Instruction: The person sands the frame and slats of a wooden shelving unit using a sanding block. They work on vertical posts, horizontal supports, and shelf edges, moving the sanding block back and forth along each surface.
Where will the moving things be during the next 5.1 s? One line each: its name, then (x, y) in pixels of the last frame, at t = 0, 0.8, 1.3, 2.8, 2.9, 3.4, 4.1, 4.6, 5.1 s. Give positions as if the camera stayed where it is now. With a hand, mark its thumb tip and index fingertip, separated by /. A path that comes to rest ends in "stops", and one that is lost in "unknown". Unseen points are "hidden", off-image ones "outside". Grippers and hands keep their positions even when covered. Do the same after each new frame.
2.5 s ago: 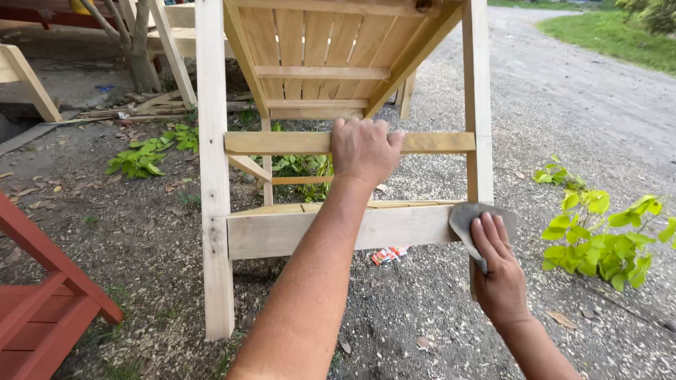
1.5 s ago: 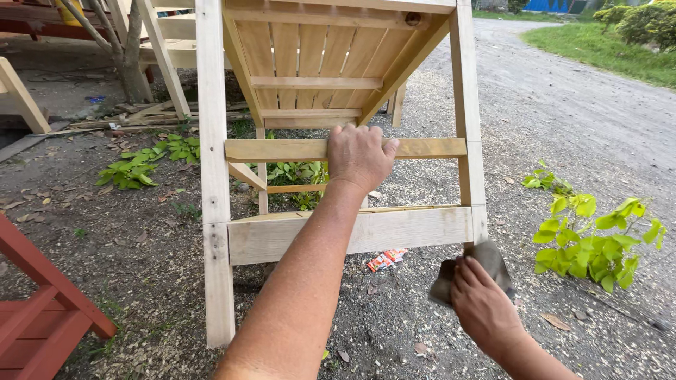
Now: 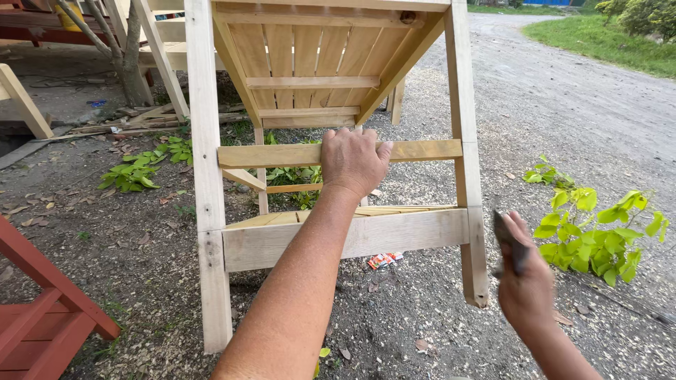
gray sandpaper sheet: (508, 241) (379, 233) (399, 227) (470, 109) (474, 122) (484, 158) (492, 102) (489, 142) (484, 184)
left hand: (391, 143)/(370, 153) (388, 146)/(368, 148) (390, 145)/(369, 150) (400, 198)/(380, 206) (403, 199)/(381, 205) (416, 228)/(377, 227) (418, 238)/(387, 234) (412, 252)/(387, 250) (405, 254)/(385, 252)
right hand: (498, 245)/(500, 214) (386, 262)/(357, 227) (392, 250)/(377, 213) (465, 129)/(464, 110) (467, 137)/(467, 119) (475, 190)/(481, 189) (467, 146)/(458, 135) (476, 172)/(471, 165) (472, 211)/(471, 202)

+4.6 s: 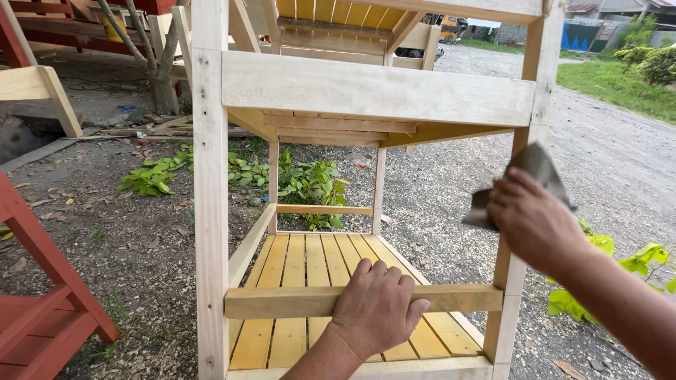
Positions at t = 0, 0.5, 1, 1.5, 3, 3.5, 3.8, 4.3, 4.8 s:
gray sandpaper sheet: (520, 190) (511, 234) (507, 240) (507, 224) (520, 207) (522, 217) (601, 296) outside outside
unpainted wooden three-tier shelving unit: (349, 131) (351, 136) (351, 134) (351, 140) (360, 137) (365, 134) (397, 130) (425, 126) (463, 118)
left hand: (427, 307)/(398, 300) (418, 308)/(396, 301) (434, 267)/(417, 240) (448, 308)/(426, 290) (460, 146)/(456, 85) (483, 250)/(475, 195) (538, 325)/(505, 289) (610, 368)/(545, 333) outside/(604, 369)
right hand: (503, 221)/(497, 213) (496, 264)/(495, 253) (490, 260)/(489, 255) (486, 253)/(489, 252) (508, 238)/(489, 209) (522, 244)/(510, 200) (616, 330)/(621, 273) outside outside

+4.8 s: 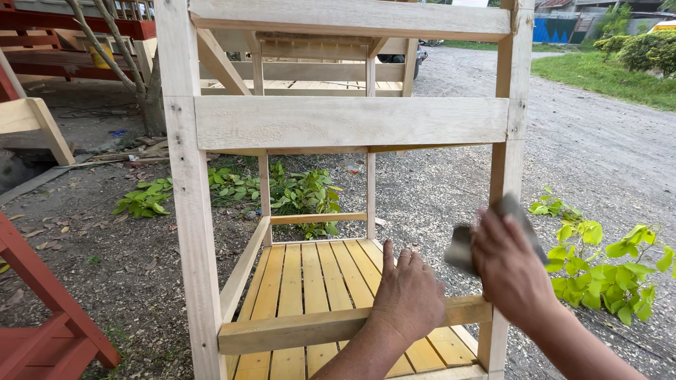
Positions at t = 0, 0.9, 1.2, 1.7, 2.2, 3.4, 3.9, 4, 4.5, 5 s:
gray sandpaper sheet: (494, 236) (586, 218) (628, 268) outside outside hidden hidden hidden hidden hidden
unpainted wooden three-tier shelving unit: (334, 146) (376, 131) (401, 125) (468, 105) (592, 71) hidden hidden hidden hidden hidden
left hand: (442, 283)/(417, 272) (516, 318)/(476, 326) (557, 339)/(516, 351) outside outside unknown
right hand: (481, 258)/(468, 240) (573, 257)/(555, 241) (617, 302)/(587, 276) outside/(669, 289) outside unknown

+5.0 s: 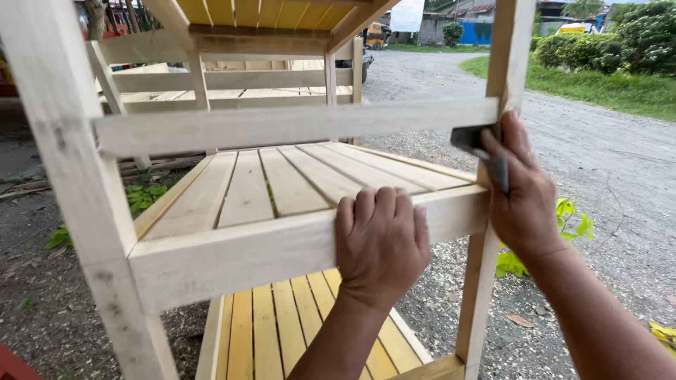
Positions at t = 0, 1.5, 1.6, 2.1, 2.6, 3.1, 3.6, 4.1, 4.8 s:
gray sandpaper sheet: (484, 151) outside outside outside outside outside outside outside outside
unpainted wooden three-tier shelving unit: (301, 188) (317, 268) (321, 267) (300, 259) stops
left hand: (422, 203)/(402, 205) (516, 374)/(493, 374) (536, 379)/outside outside outside outside outside outside outside
right hand: (492, 168)/(485, 136) outside/(568, 359) outside/(619, 368) outside outside unknown

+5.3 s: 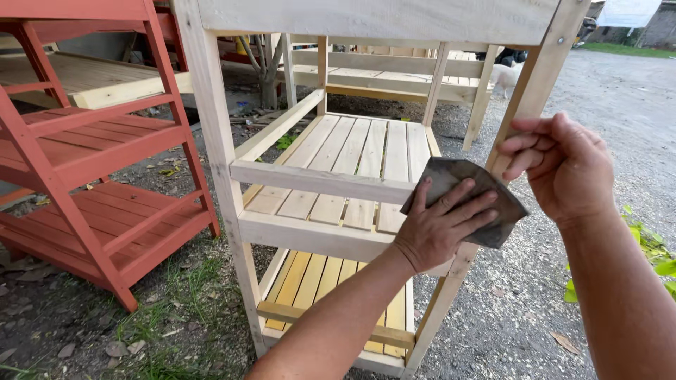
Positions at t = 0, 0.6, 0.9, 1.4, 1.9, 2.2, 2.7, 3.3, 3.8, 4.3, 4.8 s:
gray sandpaper sheet: (465, 201) (508, 204) (538, 185) (498, 218) (503, 185) (497, 205) (497, 196) (507, 168) (498, 183) (486, 201) (487, 195)
left hand: (477, 224)/(501, 207) (482, 199)/(479, 197) (506, 169)/(502, 162) (473, 158)/(470, 165) (464, 162)/(461, 169) (461, 164)/(457, 176) (463, 164)/(459, 175) (459, 165)/(457, 176) stops
right hand: (562, 115)/(518, 129) (576, 191)/(521, 184) (586, 193)/(584, 191) (470, 223)/(469, 220) (477, 198)/(473, 193) (481, 207)/(479, 202) (477, 209)/(475, 204) (482, 189)/(480, 186) (475, 196)/(473, 196) (464, 202)/(464, 199) (466, 201)/(465, 196)

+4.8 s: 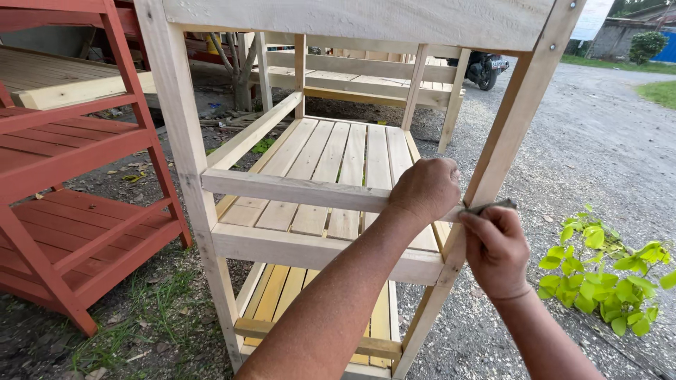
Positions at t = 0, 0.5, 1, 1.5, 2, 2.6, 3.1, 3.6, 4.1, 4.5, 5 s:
gray sandpaper sheet: (491, 207) (498, 191) (506, 194) (498, 218) (487, 237) (488, 231) (489, 218) (474, 236) (455, 276) stops
left hand: (455, 172)/(453, 182) (454, 176)/(452, 186) (457, 181)/(453, 190) (458, 184)/(456, 191) (457, 184)/(454, 192) (456, 185)/(454, 190) (456, 182)/(456, 191) (453, 185)/(453, 193) (448, 184)/(448, 191) (447, 187)/(445, 196) (446, 185)/(446, 189)
right hand: (468, 214)/(466, 208) (476, 206)/(476, 203) (488, 208)/(487, 207) (489, 208)/(490, 212) (483, 220)/(485, 223) (466, 238)/(467, 238) (458, 241)/(461, 237) (452, 249)/(455, 249) (439, 281)/(439, 279) (436, 281)/(435, 279) (433, 283)/(431, 279)

